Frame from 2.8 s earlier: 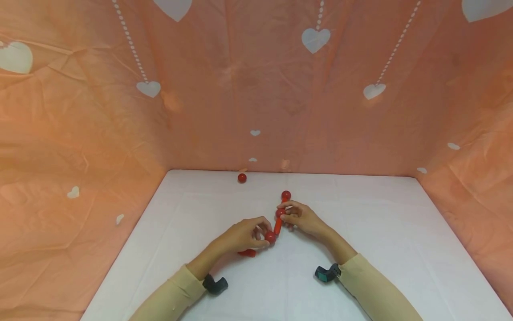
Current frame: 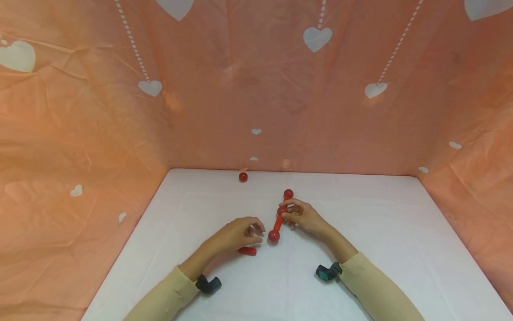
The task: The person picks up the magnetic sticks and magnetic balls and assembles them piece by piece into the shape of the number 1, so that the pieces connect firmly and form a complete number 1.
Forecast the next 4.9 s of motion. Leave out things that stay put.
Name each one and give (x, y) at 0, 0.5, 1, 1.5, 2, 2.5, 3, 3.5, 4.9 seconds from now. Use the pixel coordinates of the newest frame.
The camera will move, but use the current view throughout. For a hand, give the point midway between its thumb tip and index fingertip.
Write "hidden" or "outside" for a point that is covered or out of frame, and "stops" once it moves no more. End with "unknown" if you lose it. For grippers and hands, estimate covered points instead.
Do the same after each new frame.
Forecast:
red magnetic stick: (248, 251) (248, 251) (248, 251) (247, 250) (248, 251) (249, 250) (256, 250) (262, 251) (270, 250)
left hand: (260, 238) (252, 242) (250, 250) (246, 254) (246, 254) (247, 253) (254, 254) (259, 255) (267, 253)

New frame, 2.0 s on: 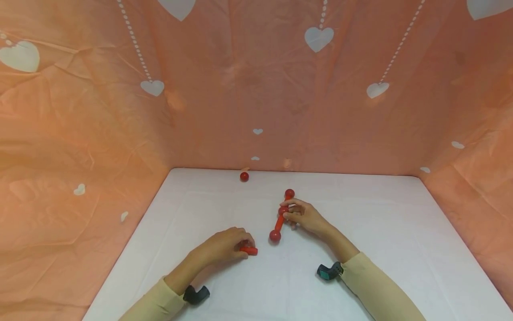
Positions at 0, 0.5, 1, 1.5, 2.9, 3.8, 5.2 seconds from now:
red magnetic stick: (249, 251) (250, 249) (257, 250) (263, 250) (271, 249) stops
left hand: (247, 254) (248, 252) (255, 254) (261, 255) (269, 253) (269, 252) (249, 207)

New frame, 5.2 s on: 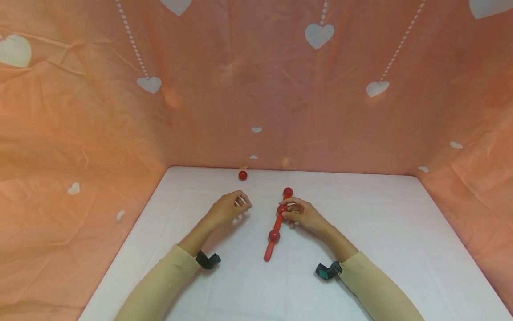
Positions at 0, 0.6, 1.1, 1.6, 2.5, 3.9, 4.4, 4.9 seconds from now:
red magnetic ball: (243, 176) (243, 176) (243, 176) (243, 176) (242, 177) (252, 193) (254, 206) (252, 217)
left hand: (247, 206) (241, 187) (238, 179) (238, 175) (239, 177) (249, 194) (250, 207) (249, 219)

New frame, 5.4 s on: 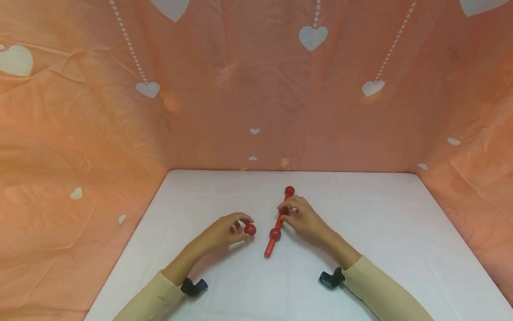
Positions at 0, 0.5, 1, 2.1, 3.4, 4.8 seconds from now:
red magnetic ball: (250, 229) (251, 238) (254, 245) (258, 258) (263, 262) (269, 262)
left hand: (248, 232) (248, 240) (250, 248) (254, 261) (259, 264) (264, 263)
right hand: (277, 214) (271, 230) (268, 241) (269, 244) (271, 239) (275, 235)

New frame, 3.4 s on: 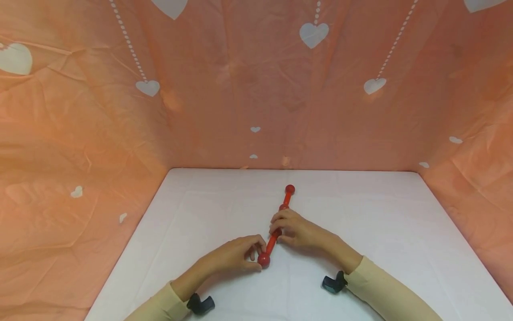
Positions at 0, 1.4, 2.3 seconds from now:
red magnetic stick: (270, 246) (274, 246) (280, 241)
red magnetic ball: (264, 260) (270, 261) (278, 255)
left hand: (260, 262) (265, 262) (274, 258)
right hand: (271, 238) (275, 233) (278, 229)

